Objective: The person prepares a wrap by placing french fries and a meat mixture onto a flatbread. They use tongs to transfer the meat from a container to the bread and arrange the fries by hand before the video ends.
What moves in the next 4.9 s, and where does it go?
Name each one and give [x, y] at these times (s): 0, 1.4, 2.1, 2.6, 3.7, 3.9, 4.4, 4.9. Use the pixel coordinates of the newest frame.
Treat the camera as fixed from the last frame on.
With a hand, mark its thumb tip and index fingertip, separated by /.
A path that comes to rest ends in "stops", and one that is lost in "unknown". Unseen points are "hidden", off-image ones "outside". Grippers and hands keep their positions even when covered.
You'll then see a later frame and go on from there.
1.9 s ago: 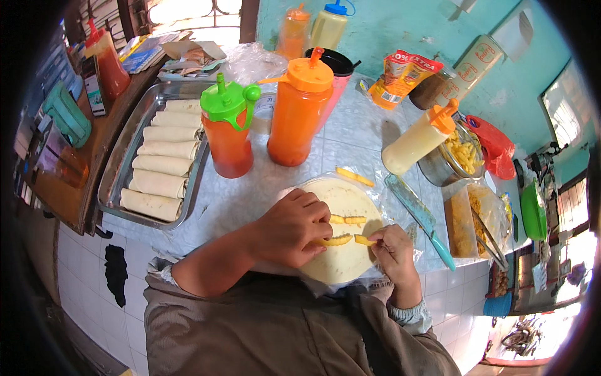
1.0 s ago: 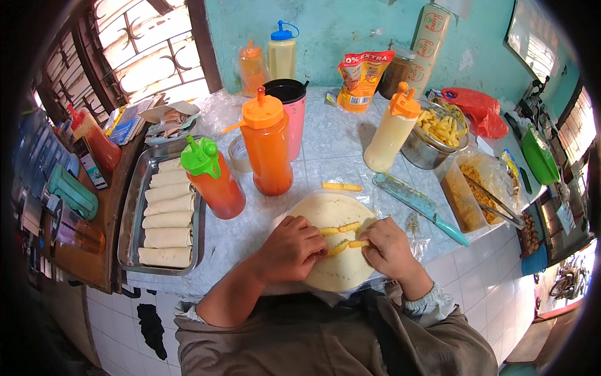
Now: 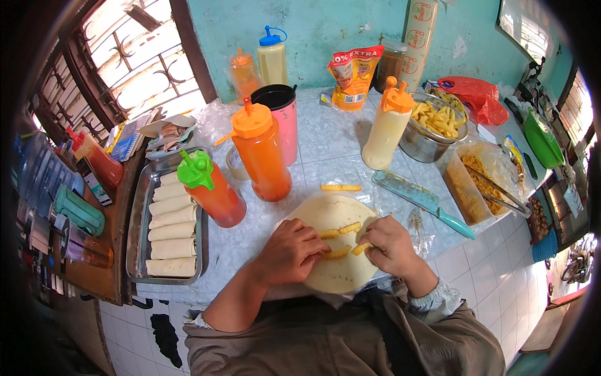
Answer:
metal tongs: [496, 190] [496, 190] [496, 190] [496, 190] [490, 189] [494, 185] [490, 166] [488, 166]
left hand: [316, 258]/[326, 251] [321, 257]/[326, 249] [322, 256]/[328, 248] [294, 212]/[296, 204] [263, 207]/[265, 202] [257, 209]/[259, 204] [244, 217]/[247, 212] [253, 218]/[253, 214]
right hand: [372, 249]/[365, 242] [371, 252]/[370, 240] [380, 245]/[374, 229] [359, 188]/[356, 181] [500, 202]/[498, 187] [505, 197]/[501, 185] [503, 175]/[500, 172] [506, 170]/[504, 170]

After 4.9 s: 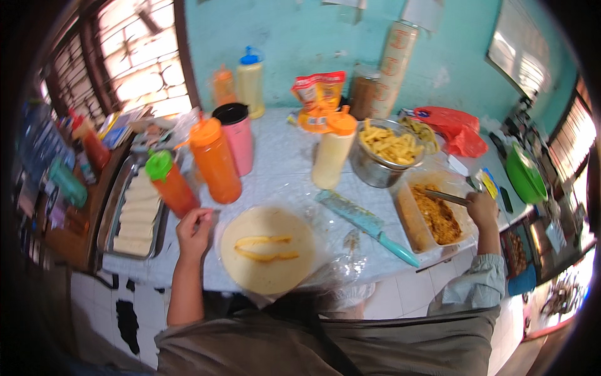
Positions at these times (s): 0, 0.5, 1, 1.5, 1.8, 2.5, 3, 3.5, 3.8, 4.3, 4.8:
metal tongs: [449, 197] [366, 215] [286, 241] [289, 241] [344, 212] [455, 216] [462, 212] [467, 210] [457, 205] [462, 206] [452, 213]
portion of orange meat mixture: [419, 190] [324, 209] [249, 242] stops
left hand: [208, 215]/[209, 212] [222, 215]/[222, 210] [236, 240]/[238, 238] [240, 237]/[239, 244] [229, 239]/[229, 242] [205, 223]/[218, 230] [206, 218]/[217, 227] [206, 220]/[216, 229] [207, 219]/[216, 229] [208, 222]/[216, 231] [213, 222]/[217, 230]
right hand: [472, 203]/[470, 203] [414, 222]/[406, 214] [344, 235]/[337, 230] [345, 239]/[340, 236] [397, 223]/[392, 217] [472, 227]/[471, 225] [475, 225]/[474, 225] [484, 222]/[483, 222] [471, 216]/[470, 215] [478, 217]/[477, 217] [468, 228]/[468, 223]

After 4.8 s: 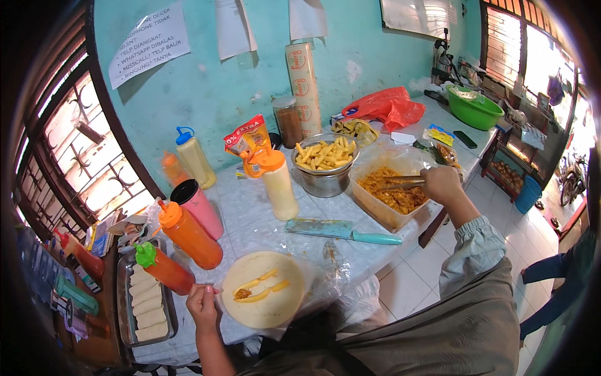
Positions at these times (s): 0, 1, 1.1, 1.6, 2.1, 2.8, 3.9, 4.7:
metal tongs: [406, 181] [417, 174] [412, 170] [414, 181] [412, 183] [416, 180] [288, 254] [375, 180]
left hand: [208, 287]/[215, 293] [210, 287]/[217, 292] [210, 288]/[216, 291] [212, 288]/[218, 292] [210, 288]/[216, 293] [214, 289]/[217, 292] [244, 296]/[238, 286] [254, 305]/[240, 283]
right hand: [430, 185]/[428, 181] [442, 179]/[440, 176] [436, 176]/[434, 171] [439, 183]/[438, 181] [437, 186]/[436, 185] [445, 180]/[445, 182] [312, 230]/[304, 229] [414, 176]/[406, 172]

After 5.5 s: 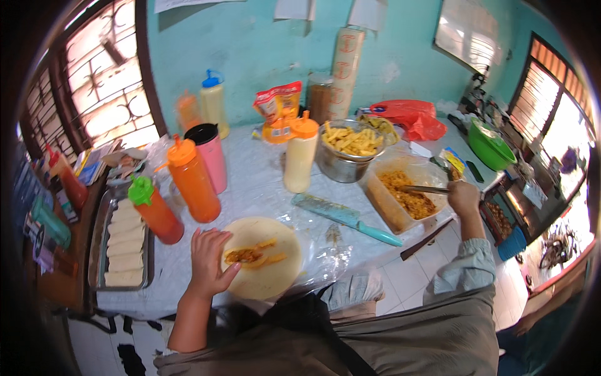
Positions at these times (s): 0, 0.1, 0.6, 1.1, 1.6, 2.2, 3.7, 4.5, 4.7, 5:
metal tongs: [427, 189] [433, 189] [316, 228] [315, 232] [441, 187] [420, 186] [429, 184] [432, 184] [387, 193] [324, 234]
left hand: [242, 264]/[230, 234] [247, 265]/[235, 235] [252, 267]/[244, 233] [255, 267]/[246, 233] [199, 244]/[199, 225] [197, 237]/[200, 226] [205, 238]/[207, 231] stops
right hand: [454, 193]/[453, 192] [460, 195]/[458, 193] [358, 213]/[355, 212] [356, 217]/[354, 216] [466, 194]/[464, 193] [443, 190]/[442, 189] [450, 190]/[450, 192] [449, 198]/[446, 196] [417, 203]/[412, 199] [359, 232]/[354, 227]

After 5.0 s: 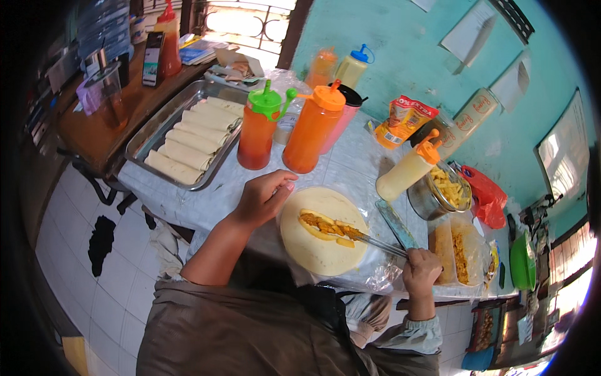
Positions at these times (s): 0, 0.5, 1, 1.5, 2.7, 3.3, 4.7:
metal tongs: [383, 244] [379, 247] [379, 251] [379, 248] [468, 270] [397, 239] [366, 242]
left hand: [290, 184]/[293, 177] [293, 187]/[295, 179] [298, 196]/[299, 182] [298, 199]/[298, 183] [274, 187]/[277, 178] [294, 197]/[294, 186] [297, 220]/[301, 214]
right hand: [411, 260]/[410, 253] [408, 266]/[408, 252] [410, 268]/[408, 250] [409, 266]/[408, 254] [483, 284]/[481, 284] [436, 259]/[433, 249] [402, 253]/[402, 247]

